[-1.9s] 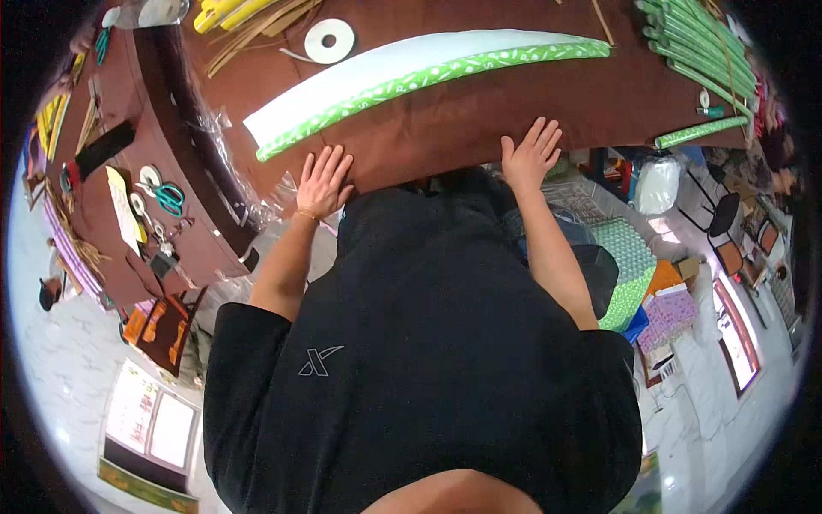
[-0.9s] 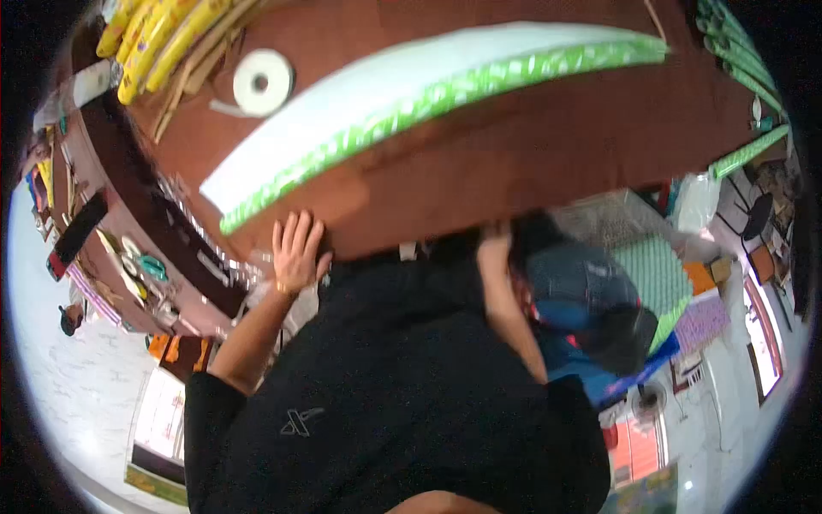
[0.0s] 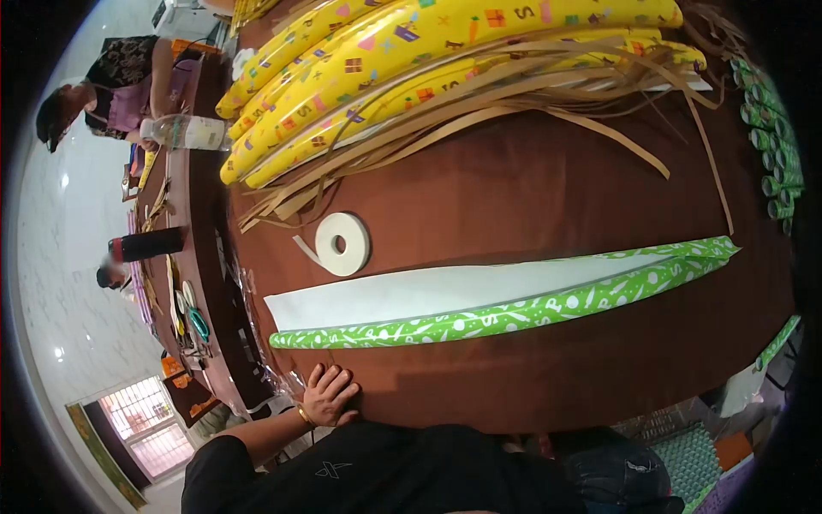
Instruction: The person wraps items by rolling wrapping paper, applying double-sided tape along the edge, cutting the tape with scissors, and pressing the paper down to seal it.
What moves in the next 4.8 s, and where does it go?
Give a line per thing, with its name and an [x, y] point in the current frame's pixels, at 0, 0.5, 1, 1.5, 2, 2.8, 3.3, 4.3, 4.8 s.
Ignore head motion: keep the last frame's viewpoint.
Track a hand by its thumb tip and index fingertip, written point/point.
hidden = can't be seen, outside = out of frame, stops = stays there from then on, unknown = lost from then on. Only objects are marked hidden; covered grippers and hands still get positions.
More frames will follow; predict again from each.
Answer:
green patterned wrapping paper, partly rolled: [495, 303] [495, 303] [495, 303] [441, 291] [463, 320] [397, 363] [374, 377] [330, 389] [347, 369]
white double-sided tape roll: [342, 244] [342, 244] [342, 244] [342, 244] [342, 244] [342, 244] [335, 240] [323, 379] [292, 363]
left hand: [356, 413]/[355, 385] [359, 408]/[359, 380] [317, 383]/[298, 368] [319, 364]/[311, 352] [315, 374]/[311, 363] [333, 384]/[308, 365] [328, 390]/[312, 371] [262, 364]/[257, 349] [301, 370]/[289, 356]
right hand: [470, 272]/[473, 252] [481, 318]/[478, 295] [473, 426]/[484, 404] [460, 371]/[449, 353] [554, 361]/[587, 332] [579, 276]/[609, 241] [343, 265]/[342, 239] [318, 388]/[335, 380] [281, 366]/[303, 367]

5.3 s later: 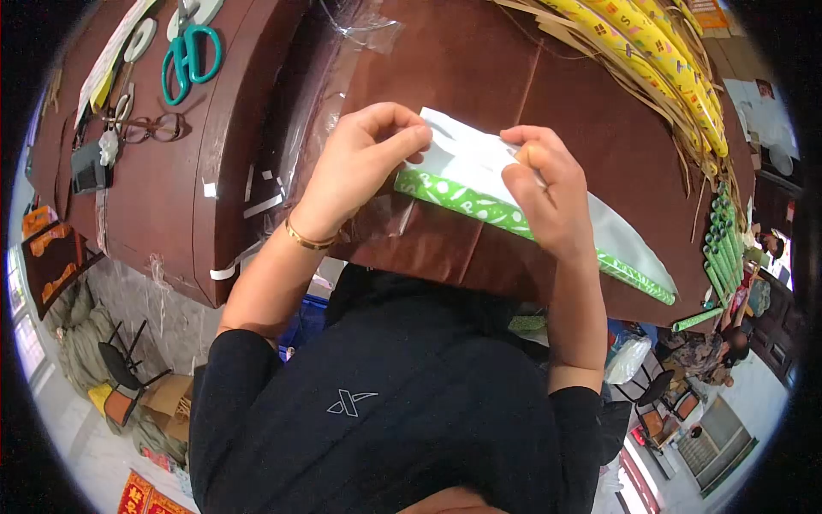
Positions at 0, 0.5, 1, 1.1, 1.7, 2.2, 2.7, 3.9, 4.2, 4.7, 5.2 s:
white double-sided tape roll: [516, 157] [539, 126] [581, 112] [580, 114] [583, 121] stops
brown-framed eyeglasses: [152, 128] [152, 128] [152, 128] [154, 131] [166, 149] [127, 211] [482, 300] [592, 369] [596, 466] outside outside
left hand: [428, 130]/[427, 133] [401, 134]/[400, 121] [141, 141]/[137, 149] [160, 123]/[152, 137] [152, 130]/[163, 134] [126, 195]/[133, 212] [391, 370]/[356, 358] [482, 376]/[500, 326] [457, 489]/[495, 431] outside outside
right hand: [510, 170]/[520, 177] [532, 137]/[542, 125] [571, 123]/[593, 114] [569, 127]/[589, 115] [577, 174]/[587, 157] [575, 193]/[585, 172] [570, 258]/[588, 200] [678, 352]/[669, 323] [663, 461]/[662, 431] [620, 511]/[610, 498] outside

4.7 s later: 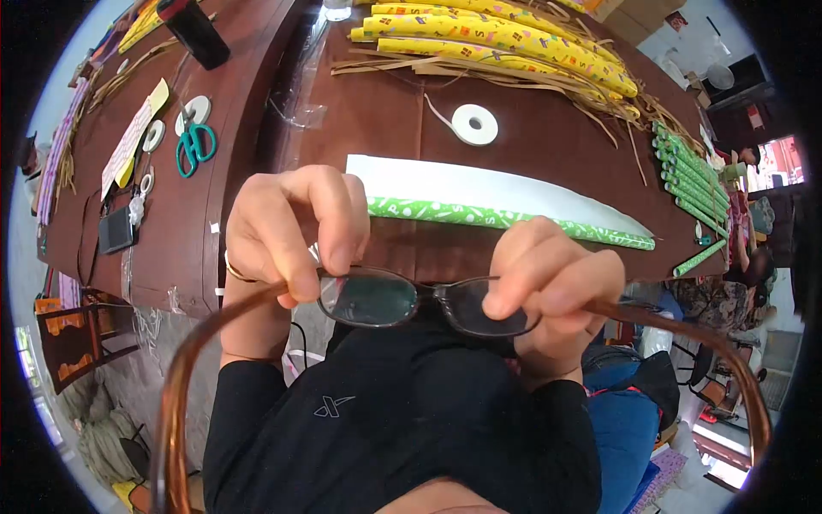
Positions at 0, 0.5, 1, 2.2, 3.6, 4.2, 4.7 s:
white double-sided tape roll: [474, 123] [474, 123] [474, 123] [474, 123] [474, 123] [467, 124] [432, 158]
brown-framed eyeglasses: [430, 297] [446, 337] [455, 332] hidden hidden hidden hidden
left hand: [269, 315]/[297, 294] [289, 382]/[280, 380] [288, 377]/[265, 373] [212, 424]/[214, 400] [268, 130]/[308, 91] [383, 133]/[381, 113] [362, 145]/[371, 142]
right hand: [568, 318]/[532, 301] [573, 364]/[575, 354] [580, 363]/[574, 362] [658, 445]/[656, 441] [551, 108]/[534, 88] [464, 140]/[470, 125] [446, 186]/[442, 164]

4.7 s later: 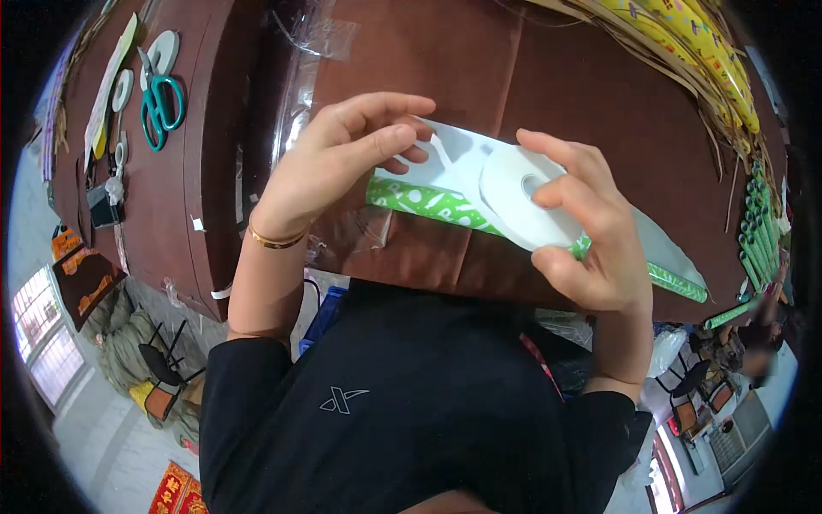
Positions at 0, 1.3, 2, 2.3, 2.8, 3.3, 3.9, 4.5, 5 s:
green patterned wrapping paper, partly rolled: [533, 216] [533, 216] [533, 216] [533, 216] [533, 216] [533, 216] [533, 216] [510, 199] [510, 193]
white double-sided tape roll: [532, 194] [541, 176] [563, 161] [560, 158] [558, 155] stops
left hand: [413, 129]/[429, 110] [392, 135]/[385, 142] [391, 121]/[380, 126] [391, 117]/[378, 123] [392, 116]/[376, 117] [392, 116]/[374, 131] [431, 182]/[432, 133] stops
right hand: [538, 254]/[544, 205] [532, 196]/[555, 180] [550, 156]/[579, 158] [548, 155]/[578, 155] [545, 153]/[577, 157] [546, 154]/[576, 158] [541, 151]/[573, 151] [530, 161]/[564, 155] [530, 158]/[561, 149]

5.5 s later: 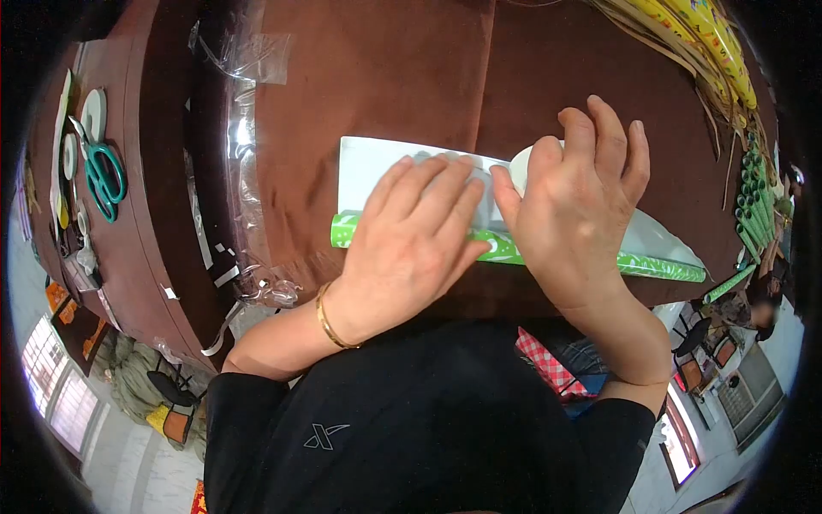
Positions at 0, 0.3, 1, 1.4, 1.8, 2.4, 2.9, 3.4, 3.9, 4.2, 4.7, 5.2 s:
green patterned wrapping paper, partly rolled: [493, 224] [495, 226] [507, 224] [510, 223] [511, 226] [514, 227] [521, 226] [531, 227] [532, 226] [535, 229] [535, 229] [536, 237]
white double-sided tape roll: [537, 172] [535, 173] [609, 193] [609, 196] [603, 194] [599, 195] [608, 194] [652, 215] [645, 211] [643, 209] [641, 220] [632, 223]
left hand: [474, 247]/[478, 185] [487, 250]/[488, 182] [487, 248]/[486, 181] [486, 247]/[488, 182] [483, 246]/[485, 184] [519, 259]/[510, 176] [545, 261]/[544, 185] [540, 260]/[546, 184] [543, 258]/[544, 185] [546, 258]/[546, 183] [545, 282]/[576, 218] [537, 289]/[564, 224]
right hand: [511, 171]/[546, 159] [508, 170]/[549, 155] [590, 190]/[626, 189] [591, 188]/[626, 188] [585, 184]/[618, 184] [580, 185]/[609, 181] [590, 192]/[625, 191] [639, 212]/[666, 215] [631, 203]/[658, 207] [627, 198]/[653, 201] [623, 209]/[654, 215] [609, 224]/[641, 218]

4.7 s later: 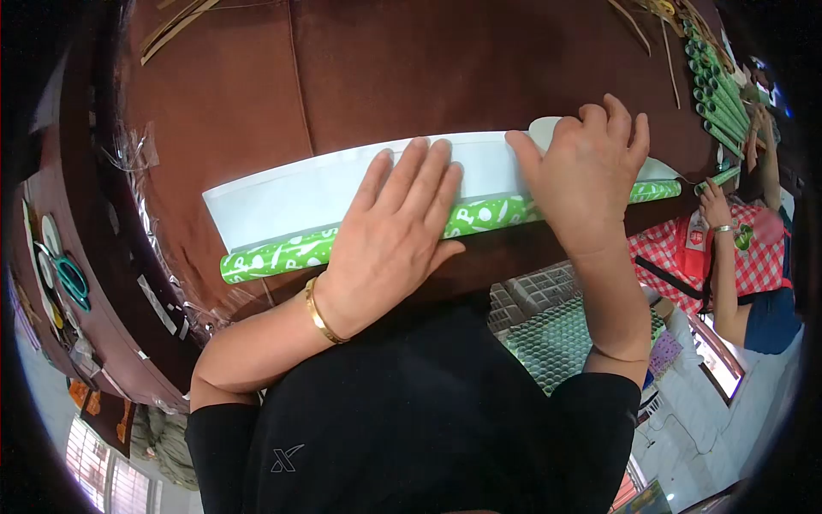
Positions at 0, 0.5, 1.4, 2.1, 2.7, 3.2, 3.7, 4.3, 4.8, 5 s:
green patterned wrapping paper, partly rolled: [437, 198] [428, 204] [450, 208] [467, 209] [461, 204] [462, 196] stops
white double-sided tape roll: [554, 139] [540, 146] [611, 161] [605, 164] [617, 148] [650, 111] [638, 97] [633, 120] [631, 131] [632, 131]
left hand: [452, 249]/[454, 166] [440, 261]/[436, 180] [467, 252]/[467, 173] [491, 271]/[505, 189] [499, 238]/[509, 166] [505, 212]/[512, 140] [540, 185]/[532, 110] [555, 207]/[553, 134] [544, 225]/[551, 145] [545, 228]/[556, 147]
right hand: [523, 135]/[569, 127] [508, 157]/[552, 136] [589, 159]/[621, 162] [583, 161]/[615, 160] [602, 162]/[626, 149] [635, 121]/[658, 114] [622, 106]/[643, 99] [618, 126]/[639, 120] [618, 130]/[640, 131] [619, 132]/[642, 131]

